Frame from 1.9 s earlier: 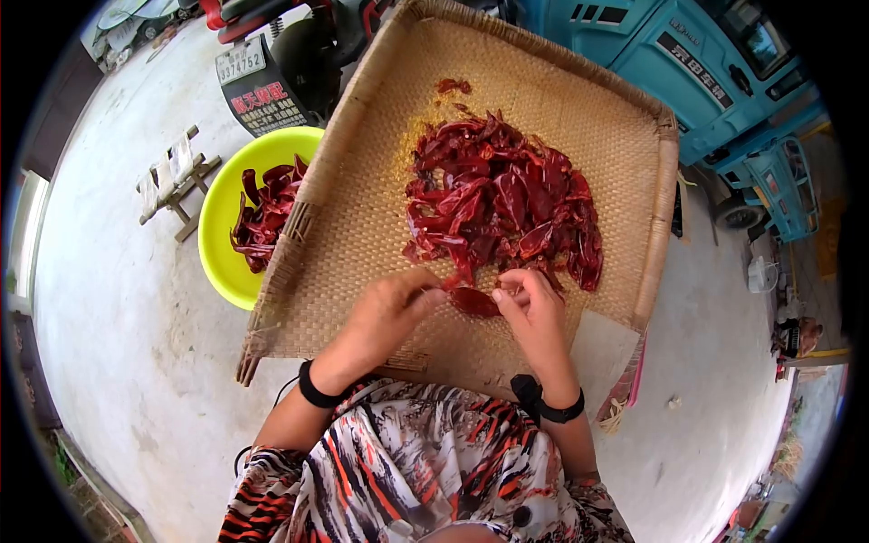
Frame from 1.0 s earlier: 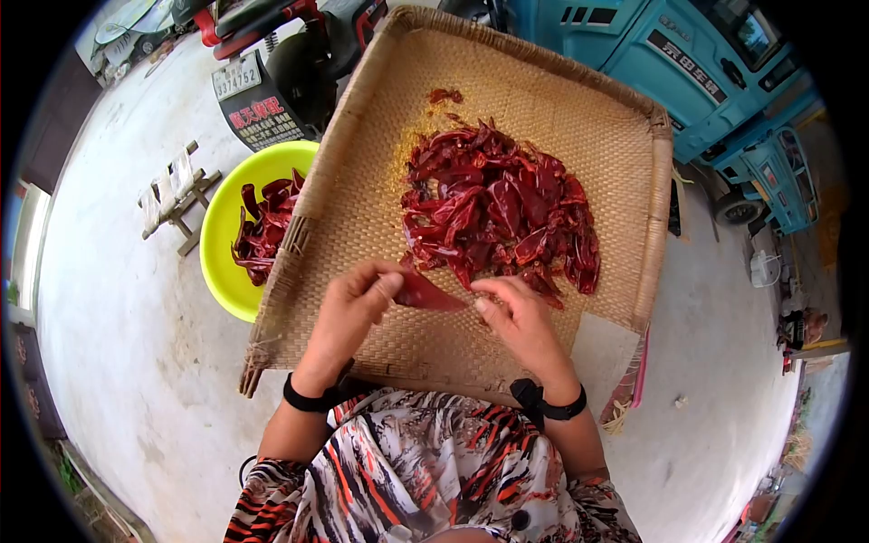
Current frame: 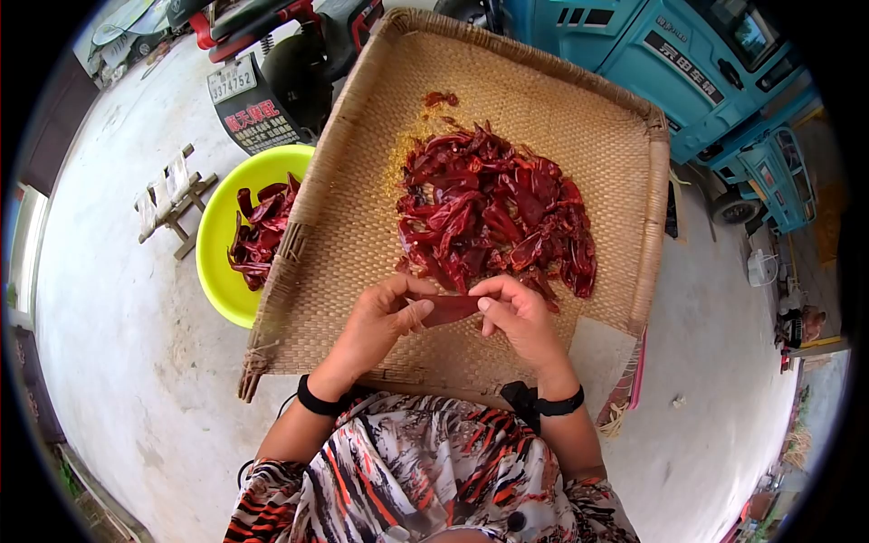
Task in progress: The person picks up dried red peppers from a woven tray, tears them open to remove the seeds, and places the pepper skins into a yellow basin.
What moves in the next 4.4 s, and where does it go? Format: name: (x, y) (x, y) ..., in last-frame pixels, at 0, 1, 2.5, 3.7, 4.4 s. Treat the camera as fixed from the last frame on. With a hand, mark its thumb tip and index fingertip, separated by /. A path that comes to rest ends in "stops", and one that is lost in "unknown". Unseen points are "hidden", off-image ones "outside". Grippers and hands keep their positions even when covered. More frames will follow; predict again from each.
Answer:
orange-red dried pepper: hidden hidden (440, 310) (361, 248) hidden
small dried red pepper: hidden hidden hidden (529, 289) (468, 327)
left hand: (432, 305)/(435, 294) (434, 292)/(433, 284) (431, 310)/(432, 299) (320, 246)/(328, 245) (466, 324)/(467, 326)
right hand: (481, 301)/(473, 293) (450, 312)/(460, 284) (498, 321)/(498, 299) (535, 297)/(540, 283) (480, 345)/(480, 334)

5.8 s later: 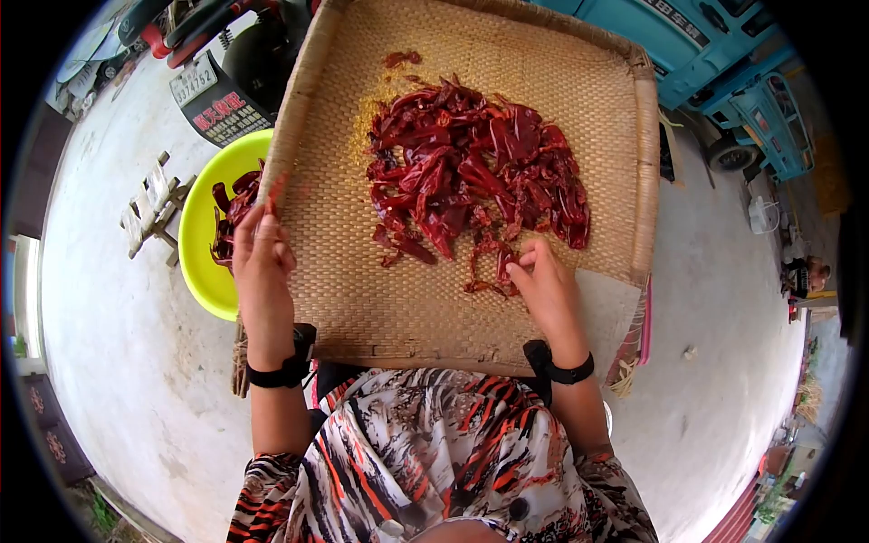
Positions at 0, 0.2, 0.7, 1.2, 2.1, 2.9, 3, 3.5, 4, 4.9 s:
dried red pepper: (505, 266) (502, 268) (473, 289) (224, 202) hidden hidden hidden hidden hidden hidden
dried red pepper piece: hidden hidden hidden (518, 284) (406, 263) hidden hidden hidden hidden hidden
thin dried pepper piece: (483, 286) (483, 286) (483, 286) (483, 286) (476, 280) (430, 288) (403, 268) hidden hidden hidden
dried red pepper: hidden hidden hidden hidden hidden hidden hidden (439, 251) (416, 270) hidden
left hand: (269, 218)/(272, 213) (292, 231)/(292, 215) (467, 311)/(459, 307) (243, 221)/(252, 214) (389, 260)/(394, 268) (421, 290)/(417, 283) (385, 265)/(381, 264) (310, 234)/(309, 217) (376, 253)/(383, 260) (440, 290)/(441, 283)
right hand: (514, 268)/(529, 250) (507, 268)/(517, 250) (493, 287)/(497, 270) (525, 291)/(534, 275) (473, 287)/(474, 271) (438, 298)/(437, 279) (439, 286)/(439, 266) (456, 276)/(460, 266) (463, 297)/(464, 283) (452, 306)/(453, 286)

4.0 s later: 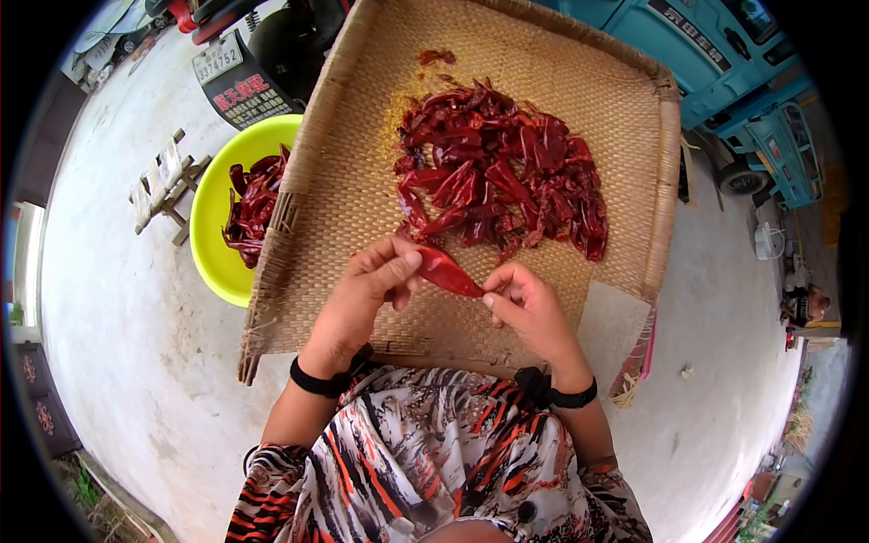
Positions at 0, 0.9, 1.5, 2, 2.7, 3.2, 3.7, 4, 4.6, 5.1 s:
slim dried red pepper: hidden hidden (510, 263) (494, 287) hidden hidden hidden hidden hidden hidden
dried red pepper: hidden hidden (478, 227) (478, 227) (480, 240) (451, 278) hidden hidden hidden hidden
dried red pepper: hidden hidden hidden hidden (459, 222) (459, 222) (468, 224) (445, 279) hidden hidden
shriveled dried red pepper: hidden hidden hidden hidden hidden hidden hidden (497, 260) (501, 265) (451, 285)
left hand: (408, 249)/(413, 256) (466, 291)/(466, 284) (311, 220)/(311, 209) (472, 294)/(475, 290) (374, 238)/(377, 223) (436, 267)/(442, 262) (309, 218)/(302, 193) (442, 268)/(439, 249) (290, 217)/(286, 196) (434, 279)/(434, 265)
right hand: (487, 299)/(488, 286) (477, 308)/(479, 288) (526, 255)/(515, 243) (492, 296)/(488, 286) (497, 240)/(496, 226) (465, 281)/(457, 266) (462, 264)/(472, 255) (463, 320)/(466, 308) (514, 277)/(521, 264) (460, 299)/(463, 282)

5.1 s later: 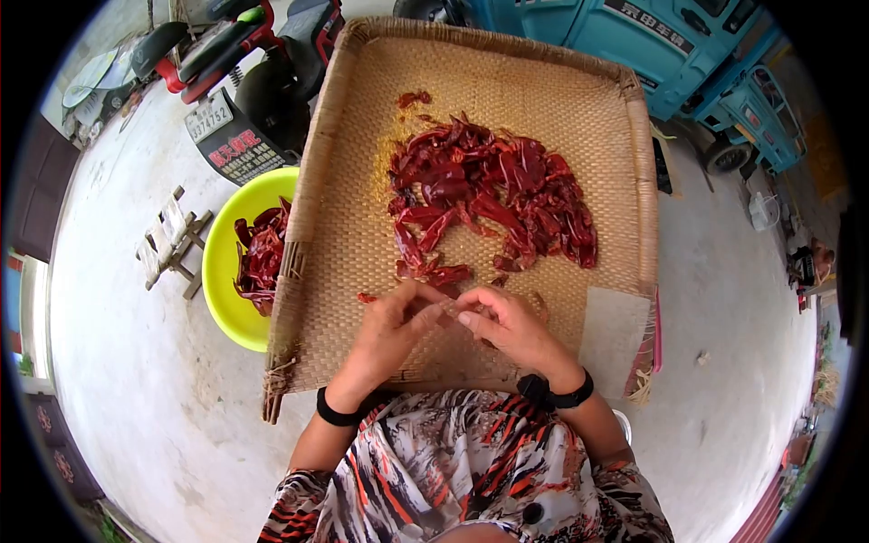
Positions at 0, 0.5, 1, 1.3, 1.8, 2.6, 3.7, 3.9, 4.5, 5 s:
dried red pepper: (449, 274) (448, 267) (428, 275) (391, 262) (309, 283) hidden hidden hidden hidden hidden
thin curved orange-red pepper: (483, 331) (483, 331) (483, 331) (483, 331) (483, 331) (483, 331) (428, 336) (312, 277) hidden hidden
small brownish pepper piece: (540, 304) (540, 304) (540, 304) (540, 304) (540, 304) hidden hidden (538, 311) (472, 341) hidden
left hand: (436, 305)/(435, 293) (383, 263)/(374, 230) (425, 283)/(422, 276) (386, 262)/(377, 269) (308, 285)/(308, 285) (425, 318)/(423, 305) (417, 354)/(414, 348) (307, 298)/(308, 286) (467, 349)/(461, 339) (259, 257)/(259, 257)
right hand: (463, 320)/(464, 305) (464, 278)/(465, 260) (448, 292)/(448, 276) (456, 294)/(457, 274) (463, 310)/(454, 290) (471, 322)/(466, 307) (509, 339)/(515, 324) (545, 321)/(556, 307) (485, 360)/(482, 339) (479, 362)/(474, 342)

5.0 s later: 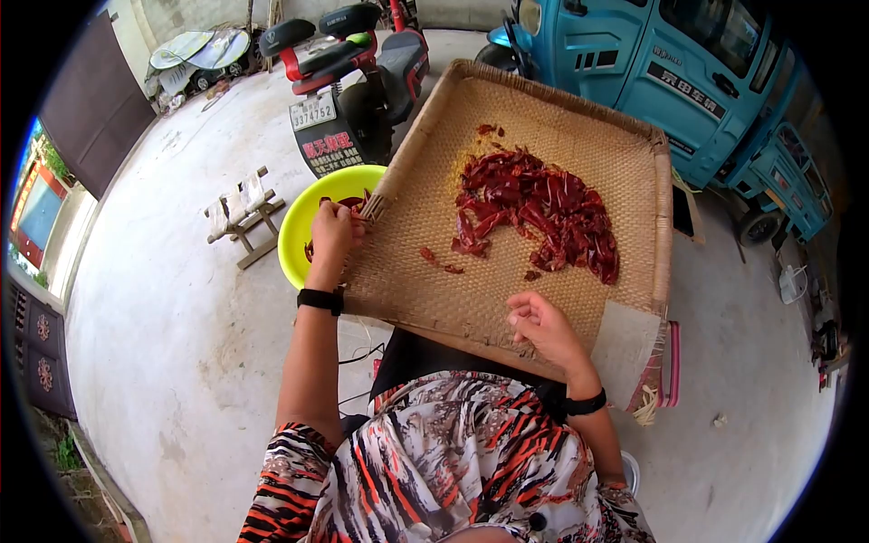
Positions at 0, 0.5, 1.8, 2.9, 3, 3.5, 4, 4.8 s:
slim dried red pepper: hidden hidden hidden (470, 245) (469, 247) (387, 196) hidden hidden
small dried pepper scrap: (452, 269) (452, 269) (452, 269) (452, 269) (452, 269) (452, 269) (478, 278) (433, 215)
left hand: (349, 208)/(347, 211) (378, 244)/(355, 218) (413, 241)/(409, 242) (461, 261)/(462, 237) (469, 260)/(469, 240) (385, 197)/(372, 189) (462, 273)/(460, 263) (426, 195)/(422, 196)
right hand: (511, 318)/(509, 305) (615, 298)/(635, 283) (498, 274)/(499, 260) (478, 256)/(481, 251) (474, 254)/(474, 252) (478, 278)/(479, 262) (497, 285)/(496, 269) (494, 260)/(490, 250)

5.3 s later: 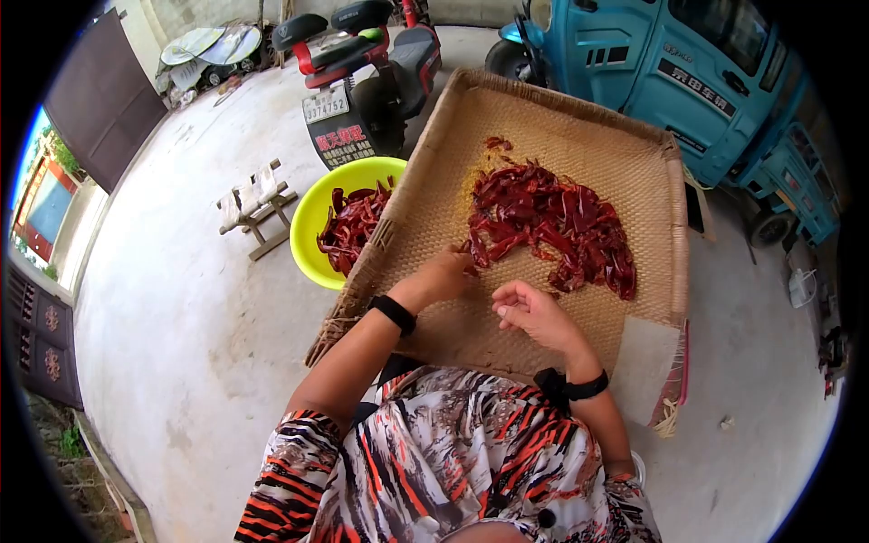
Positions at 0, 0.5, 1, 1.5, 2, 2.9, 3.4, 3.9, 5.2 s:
dried red pepper: hidden hidden (481, 250) (502, 286) (386, 194) hidden hidden hidden hidden
dried red pepper: hidden hidden hidden hidden hidden (506, 249) (500, 250) (466, 250) hidden
left hand: (466, 279)/(471, 265) (408, 211)/(397, 192) (470, 258)/(482, 243) (487, 293)/(489, 284) (395, 210)/(388, 180) (462, 255)/(460, 253) (428, 239)/(423, 225) (452, 253)/(449, 246) (354, 196)/(358, 199)
right hand: (500, 308)/(495, 298) (509, 310)/(504, 302) (504, 321)/(499, 313) (507, 299)/(509, 280) (563, 272)/(567, 255) (523, 279)/(523, 267) (525, 255)/(523, 248) (509, 278)/(506, 267) (568, 274)/(568, 256)

